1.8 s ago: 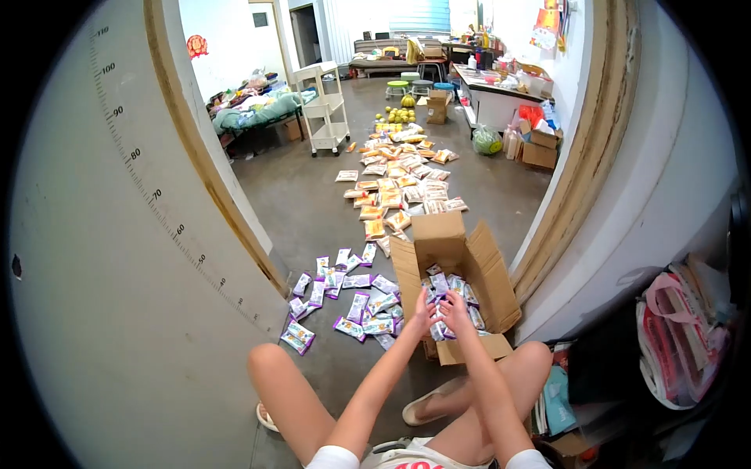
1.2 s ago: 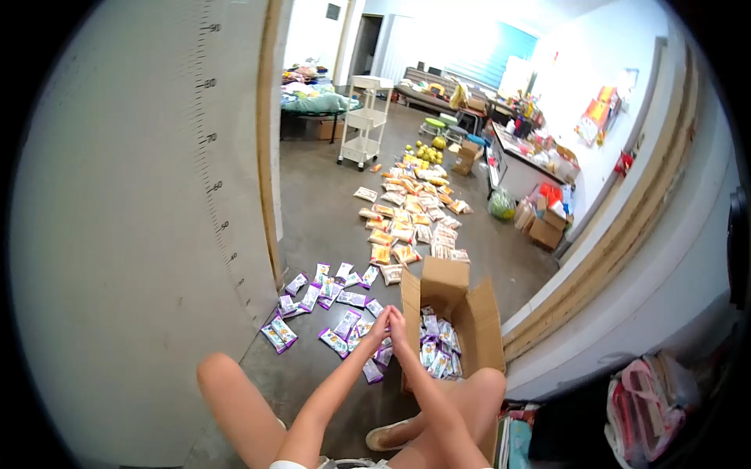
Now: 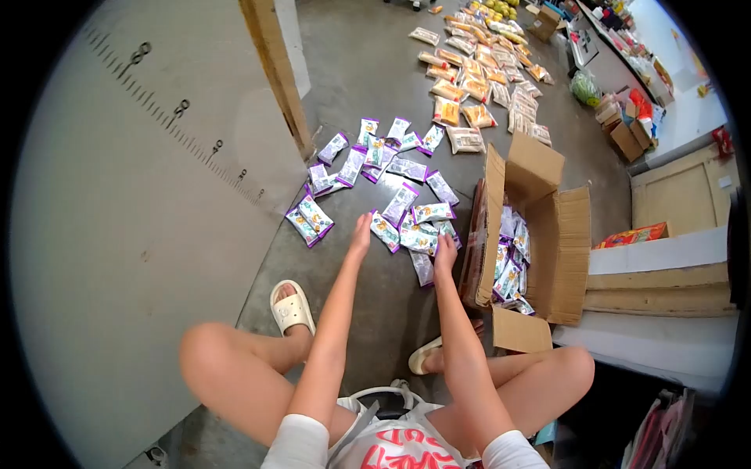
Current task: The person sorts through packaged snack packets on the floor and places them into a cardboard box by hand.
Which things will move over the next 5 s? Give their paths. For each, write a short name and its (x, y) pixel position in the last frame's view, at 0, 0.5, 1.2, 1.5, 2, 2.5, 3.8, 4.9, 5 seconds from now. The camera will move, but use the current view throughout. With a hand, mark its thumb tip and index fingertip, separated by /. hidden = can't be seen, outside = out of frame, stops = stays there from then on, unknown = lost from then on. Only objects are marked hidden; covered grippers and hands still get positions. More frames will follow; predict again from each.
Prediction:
purple and white snack packet: (385, 231) (390, 236) (381, 250) (380, 265) (372, 275) (396, 251) (479, 241) (534, 261) (539, 266)
purple and white snack packet: (419, 240) (413, 239) (409, 252) (408, 254) (410, 268) (423, 245) (510, 254) (556, 280) (556, 280)
left hand: (367, 212)/(366, 208) (394, 232)/(382, 213) (381, 253)/(369, 238) (383, 265)/(378, 261) (369, 266)/(370, 264) (392, 237)/(402, 237) (484, 231)/(492, 233) (545, 259)/(540, 255) (549, 262)/(546, 260)
right hand: (440, 233)/(444, 230) (421, 246)/(431, 229) (426, 247)/(425, 240) (416, 262)/(420, 252) (410, 273)/(412, 266) (423, 266)/(424, 253) (526, 273)/(516, 260) (578, 293)/(561, 283) (579, 294)/(562, 284)

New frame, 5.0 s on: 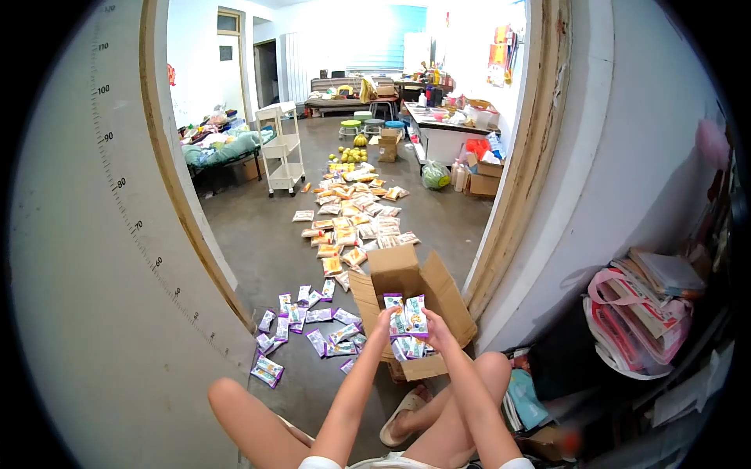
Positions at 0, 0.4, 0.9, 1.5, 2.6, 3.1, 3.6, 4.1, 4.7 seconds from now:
purple and white snack packet: (395, 314) (402, 326) (408, 341) hidden hidden hidden hidden hidden hidden
purple and white snack packet: (415, 314) (425, 323) (429, 327) hidden hidden hidden hidden hidden hidden
left hand: (396, 308)/(400, 309) (400, 314)/(405, 317) (403, 325)/(408, 327) (399, 325)/(401, 336) (349, 319)/(355, 323) (305, 332)/(312, 334) (283, 343)/(289, 345) (285, 354)/(290, 355) (286, 347)/(288, 349)
right hand: (426, 309)/(413, 312) (436, 315)/(424, 317) (437, 323)/(426, 326) (436, 329)/(429, 333) (400, 312)/(395, 314) (364, 312)/(359, 314) (334, 321)/(332, 323) (349, 323)/(348, 325) (338, 331)/(339, 329)

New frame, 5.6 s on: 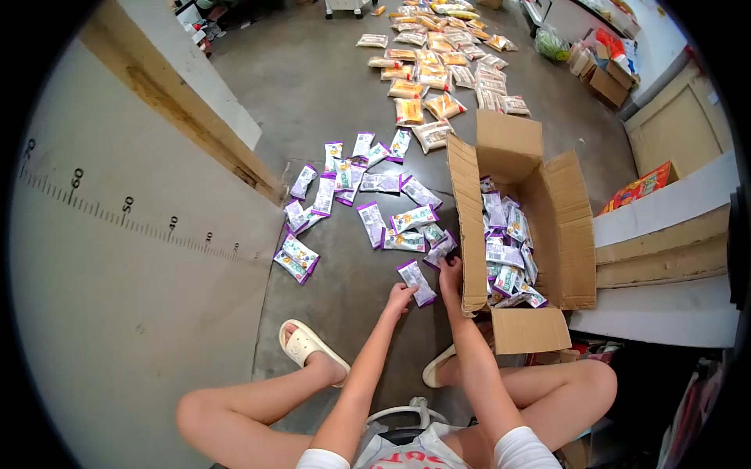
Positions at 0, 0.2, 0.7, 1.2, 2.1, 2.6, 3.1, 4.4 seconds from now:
purple and white snack packet: (417, 283) (418, 274) (419, 281) (401, 312) (387, 304) (390, 297) (400, 270) (455, 268)
purple and white snack packet: (440, 250) (440, 248) (443, 257) (430, 303) (421, 305) (424, 303) (443, 281) (499, 260)
left hand: (418, 284)/(409, 286) (428, 278)/(406, 277) (423, 287)/(408, 279) (409, 313)/(401, 305) (389, 303)/(389, 294) (392, 295)/(393, 287) (392, 263)/(416, 261) (447, 256)/(467, 253)
right hand: (441, 259)/(455, 256) (441, 254)/(455, 254) (435, 262)/(451, 262) (423, 306)/(428, 295) (419, 303)/(414, 292) (426, 294)/(414, 291) (453, 268)/(431, 265) (508, 248)/(487, 244)

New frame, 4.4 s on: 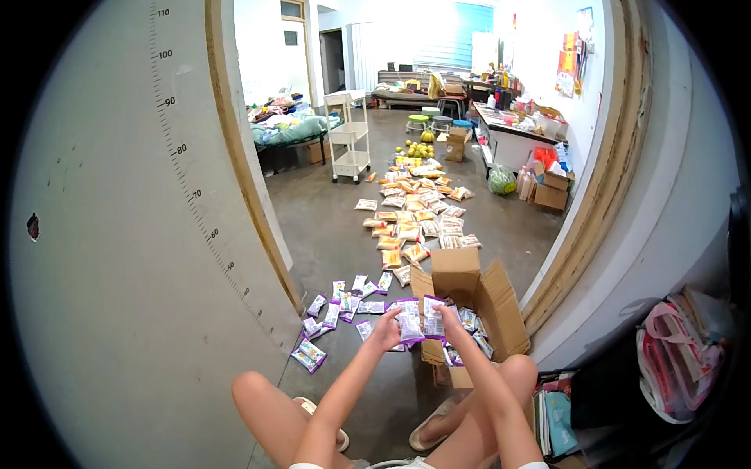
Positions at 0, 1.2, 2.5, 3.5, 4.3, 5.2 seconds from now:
purple and white snack packet: (407, 320) (450, 324) (466, 331) (460, 332) (460, 332) hidden
purple and white snack packet: (434, 317) (472, 324) (488, 331) (474, 334) (474, 334) hidden
left hand: (399, 308)/(412, 310) (441, 311)/(453, 313) (459, 319)/(471, 323) (454, 329)/(454, 342) (445, 320)/(450, 333) (339, 303)/(345, 311)
right hand: (435, 307)/(426, 310) (477, 311)/(464, 318) (498, 319)/(486, 320) (500, 326)/(495, 342) (488, 319)/(481, 333) (399, 292)/(397, 298)

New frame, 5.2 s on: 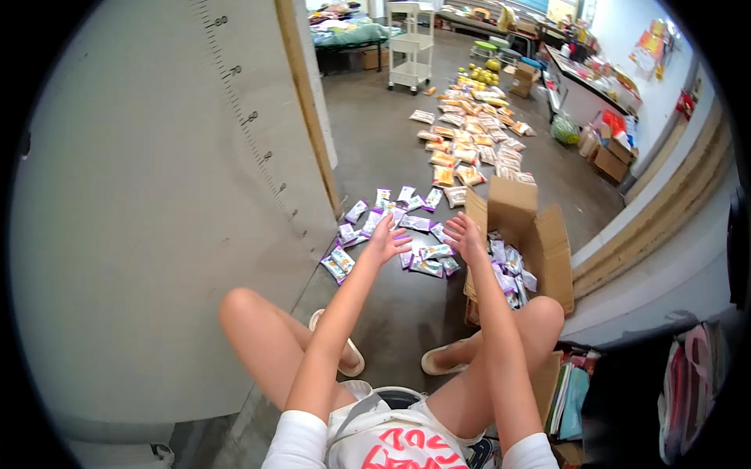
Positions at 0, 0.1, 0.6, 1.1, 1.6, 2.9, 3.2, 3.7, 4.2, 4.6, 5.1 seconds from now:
purple and white snack packet: (333, 270) (333, 270) (333, 270) (333, 270) (333, 270) (343, 274) (345, 271) (346, 238) (363, 236) (399, 241) (444, 254)
purple and white snack packet: (343, 260) (343, 260) (343, 260) (343, 260) (343, 260) (351, 270) (359, 265) (367, 228) (387, 228) (423, 233) (470, 248)
left hand: (391, 212)/(393, 222) (375, 215)/(377, 224) (317, 231)/(321, 241) (311, 240)/(316, 252) (313, 250)/(317, 262) (344, 266)/(344, 266) (345, 261)/(346, 260) (335, 228)/(346, 226) (352, 224)/(363, 223) (396, 234)/(399, 231) (445, 245)/(446, 245)
right hand: (461, 213)/(454, 219) (452, 215)/(446, 220) (420, 214)/(417, 209) (382, 236)/(381, 231) (355, 237)/(354, 235) (348, 275)/(354, 267) (355, 268)/(358, 262) (365, 230)/(367, 224) (388, 227)/(386, 223) (428, 230)/(424, 227) (475, 244)/(472, 244)

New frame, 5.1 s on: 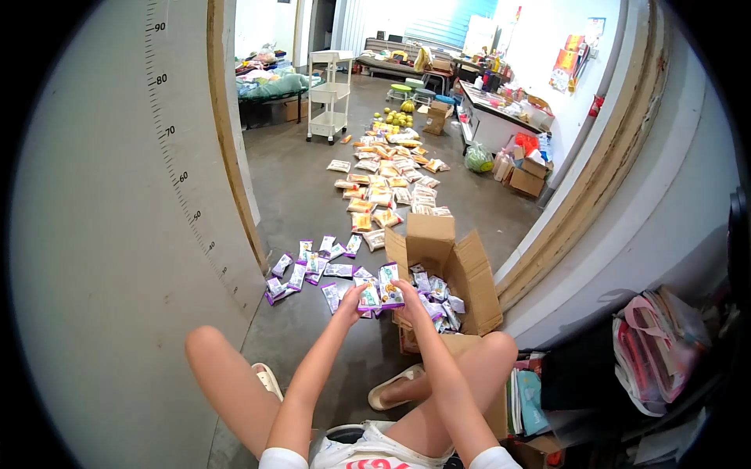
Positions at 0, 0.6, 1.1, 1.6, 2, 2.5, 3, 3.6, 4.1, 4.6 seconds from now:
purple and white snack packet: (367, 294) (388, 289) (435, 303) (435, 310) hidden hidden hidden hidden hidden hidden
purple and white snack packet: (390, 285) (412, 283) (458, 303) (458, 311) hidden hidden hidden hidden hidden hidden
left hand: (367, 286)/(367, 285) (386, 277)/(398, 280) (438, 291)/(444, 295) (438, 298)/(445, 304) (434, 301)/(432, 311) (427, 294)/(426, 303) (404, 271)/(402, 279) (317, 269)/(324, 273) (296, 268)/(302, 273) (309, 245)/(312, 250)
right hand: (394, 280)/(391, 281) (419, 280)/(414, 279) (466, 299)/(460, 297) (465, 307)/(460, 306) (467, 307)/(457, 309) (464, 303)/(454, 305) (452, 285)/(445, 287) (399, 268)/(393, 267) (382, 260)/(377, 260) (368, 240)/(365, 242)

